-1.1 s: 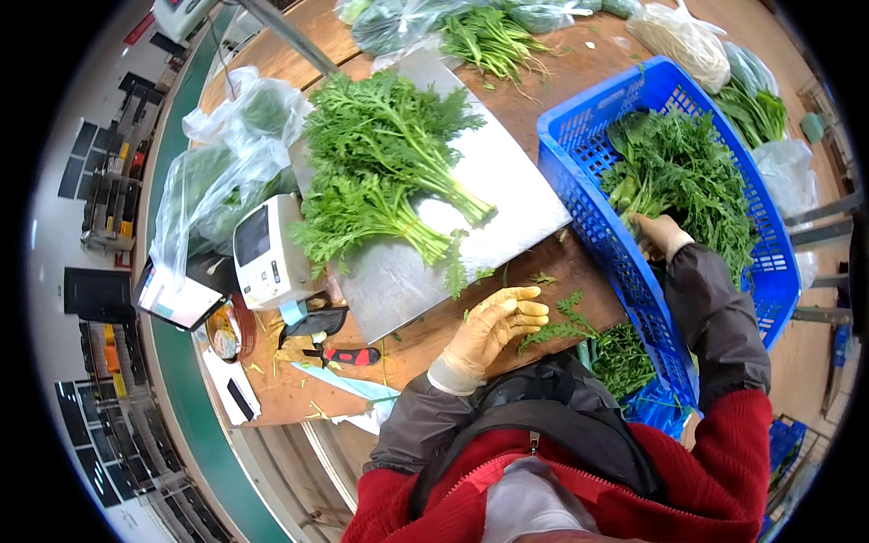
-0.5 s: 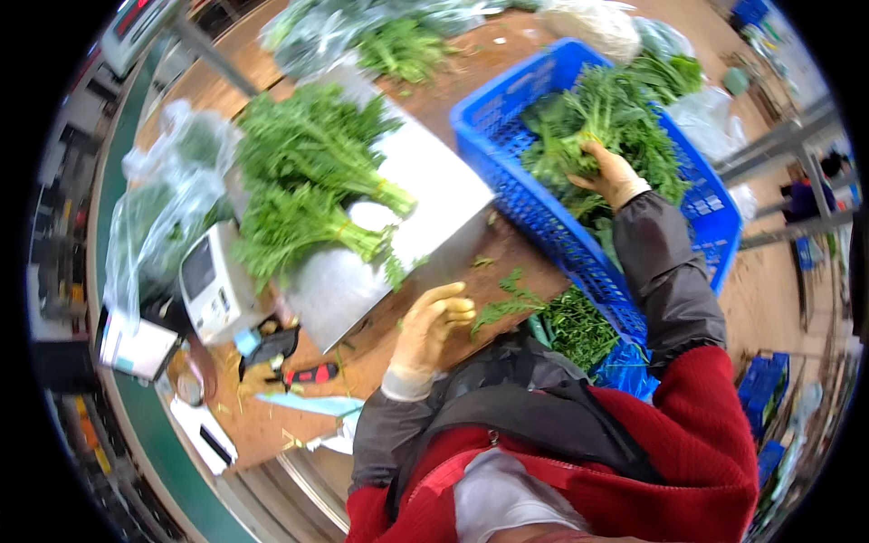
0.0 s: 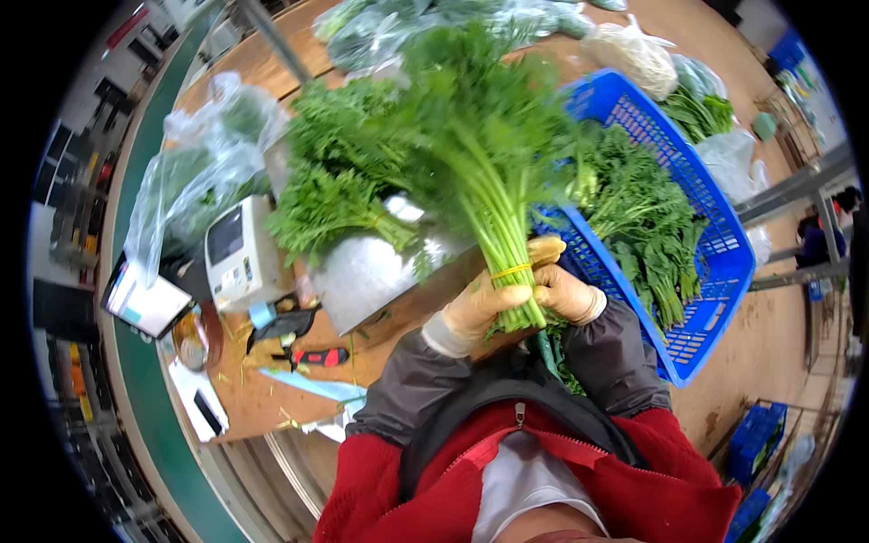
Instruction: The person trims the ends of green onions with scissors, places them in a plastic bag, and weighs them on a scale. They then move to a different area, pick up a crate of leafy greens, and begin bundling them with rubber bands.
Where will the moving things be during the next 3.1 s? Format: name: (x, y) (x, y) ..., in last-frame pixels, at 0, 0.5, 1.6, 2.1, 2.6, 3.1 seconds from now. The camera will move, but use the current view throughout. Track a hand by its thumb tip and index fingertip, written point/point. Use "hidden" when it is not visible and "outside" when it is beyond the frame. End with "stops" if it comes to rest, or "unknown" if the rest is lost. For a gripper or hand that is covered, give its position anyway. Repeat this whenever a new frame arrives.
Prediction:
rubber-banded bunch of leafy greens: (486, 163) (431, 203) (475, 193) (475, 176) (448, 201) (458, 198)
left hand: (513, 281)/(532, 245) (496, 287)/(502, 277) (518, 296)/(498, 276) (478, 311)/(519, 289) (490, 288)/(496, 274) (488, 287)/(498, 281)
right hand: (540, 284)/(509, 302) (506, 270)/(500, 221) (541, 323)/(532, 295) (510, 227)/(465, 215) (474, 257)/(468, 232) (500, 249)/(497, 266)

